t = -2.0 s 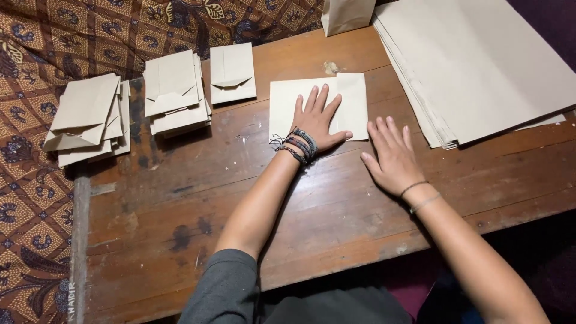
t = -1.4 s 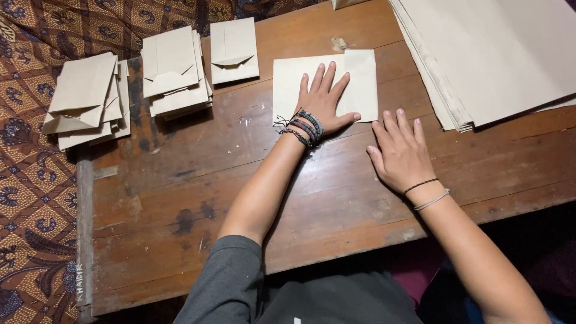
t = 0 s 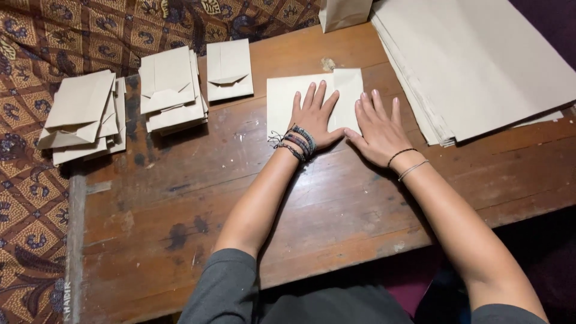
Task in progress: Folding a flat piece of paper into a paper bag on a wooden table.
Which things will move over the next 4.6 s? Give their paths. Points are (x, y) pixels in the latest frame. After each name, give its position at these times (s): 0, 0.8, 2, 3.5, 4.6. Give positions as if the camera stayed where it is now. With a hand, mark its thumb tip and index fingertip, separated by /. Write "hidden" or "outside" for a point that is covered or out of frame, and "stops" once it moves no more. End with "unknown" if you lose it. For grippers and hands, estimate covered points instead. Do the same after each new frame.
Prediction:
left hand: (348, 130)/(337, 93) (350, 132)/(336, 93) (342, 136)/(339, 95) (337, 147)/(343, 106) (338, 148)/(343, 106)
right hand: (344, 130)/(357, 104) (342, 104)/(353, 81) (367, 191)/(369, 157) (332, 153)/(352, 123) (346, 116)/(367, 95)

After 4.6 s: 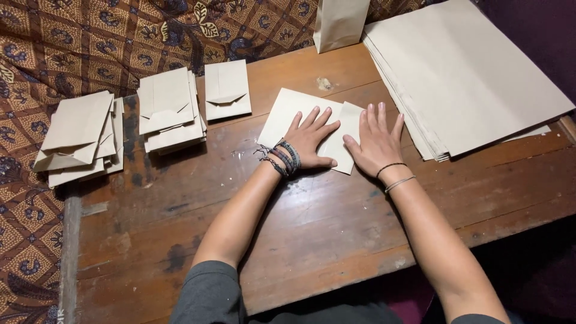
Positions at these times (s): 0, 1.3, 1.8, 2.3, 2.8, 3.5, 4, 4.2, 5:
partly folded cream paper sheet: (315, 130) (333, 105) (336, 103) (333, 104) (332, 106) (337, 108) (337, 107) (335, 107) (339, 110)
left hand: (337, 164)/(341, 123) (308, 134)/(311, 110) (318, 139)/(312, 109) (359, 173)/(356, 138) (352, 173)/(356, 137) (359, 175)/(361, 143) (358, 176)/(361, 145) (359, 176)/(362, 144) (334, 149)/(327, 120)
right hand: (344, 133)/(364, 112) (373, 134)/(375, 120) (379, 134)/(376, 122) (377, 134)/(377, 121) (336, 153)/(347, 124) (376, 134)/(380, 121) (377, 135)/(376, 126) (373, 137)/(375, 125) (375, 135)/(377, 119)

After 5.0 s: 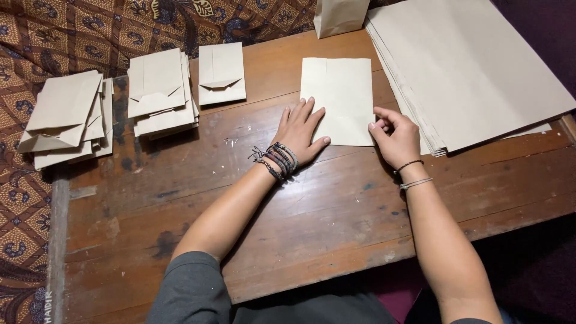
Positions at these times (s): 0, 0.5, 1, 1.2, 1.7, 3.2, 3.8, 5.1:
partly folded cream paper sheet: (337, 100) (335, 99) (336, 106) (337, 105) (338, 105) (325, 119) stops
left hand: (330, 140)/(323, 109) (329, 137)/(324, 109) (342, 152)/(340, 120) (341, 152)/(339, 118) (331, 143)/(339, 117) (348, 147)/(340, 119) (359, 152)/(354, 112) (359, 153)/(355, 112)
right hand: (372, 128)/(375, 110) (364, 132)/(370, 117) (359, 137)/(368, 121) (354, 137)/(365, 113) (340, 144)/(358, 114) (357, 143)/(367, 120) (360, 145)/(369, 120) (361, 182)/(376, 154)

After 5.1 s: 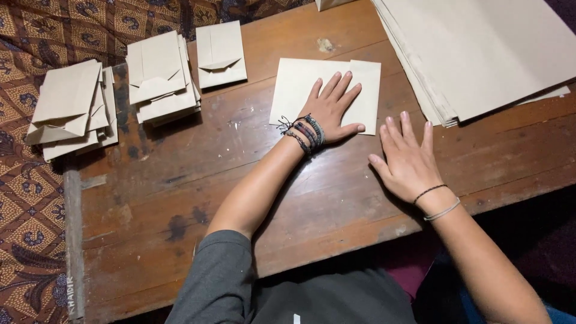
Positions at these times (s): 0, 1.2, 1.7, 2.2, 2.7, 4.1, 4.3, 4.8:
right hand: (369, 157)/(383, 128) (356, 89)/(377, 65) (352, 84)/(373, 62) (341, 72)/(358, 57) (335, 73)/(349, 59) (359, 170)/(370, 134) (358, 149)/(370, 117) (356, 83)/(375, 61)

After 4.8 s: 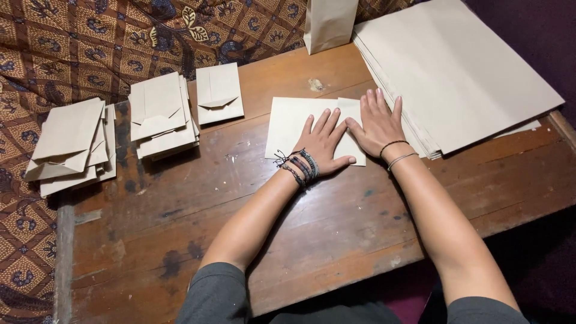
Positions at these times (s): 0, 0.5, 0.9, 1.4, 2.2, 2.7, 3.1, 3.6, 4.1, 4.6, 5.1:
right hand: (346, 118)/(363, 98) (345, 168)/(360, 135) (349, 206)/(358, 169) (345, 167)/(356, 139) (341, 122)/(355, 103) (332, 108)/(344, 94) (339, 111)/(352, 91) (343, 127)/(358, 103) (349, 194)/(359, 156) (373, 190)/(381, 161) (373, 187)/(381, 162)

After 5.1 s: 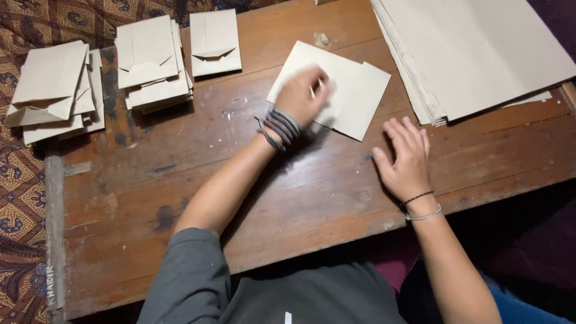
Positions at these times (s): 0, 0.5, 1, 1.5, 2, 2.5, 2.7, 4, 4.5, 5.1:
partly folded cream paper sheet: (329, 90) (339, 72) (331, 61) (332, 59) (331, 60) (334, 70) (335, 69) (339, 65) (328, 58) (328, 58)
left hand: (330, 85)/(329, 82) (346, 140)/(336, 100) (309, 113)/(309, 91) (313, 111)/(307, 74) (304, 101)/(293, 54) (317, 111)/(320, 96) (319, 117)/(320, 99) (318, 100)/(322, 104) (311, 93)/(316, 102) (321, 104)/(321, 105)
right hand: (373, 151)/(384, 125) (362, 158)/(367, 133) (374, 80)/(384, 63) (378, 86)/(384, 67) (376, 85)/(377, 77) (370, 92)/(369, 83) (370, 89)/(370, 81) (336, 105)/(335, 95) stops

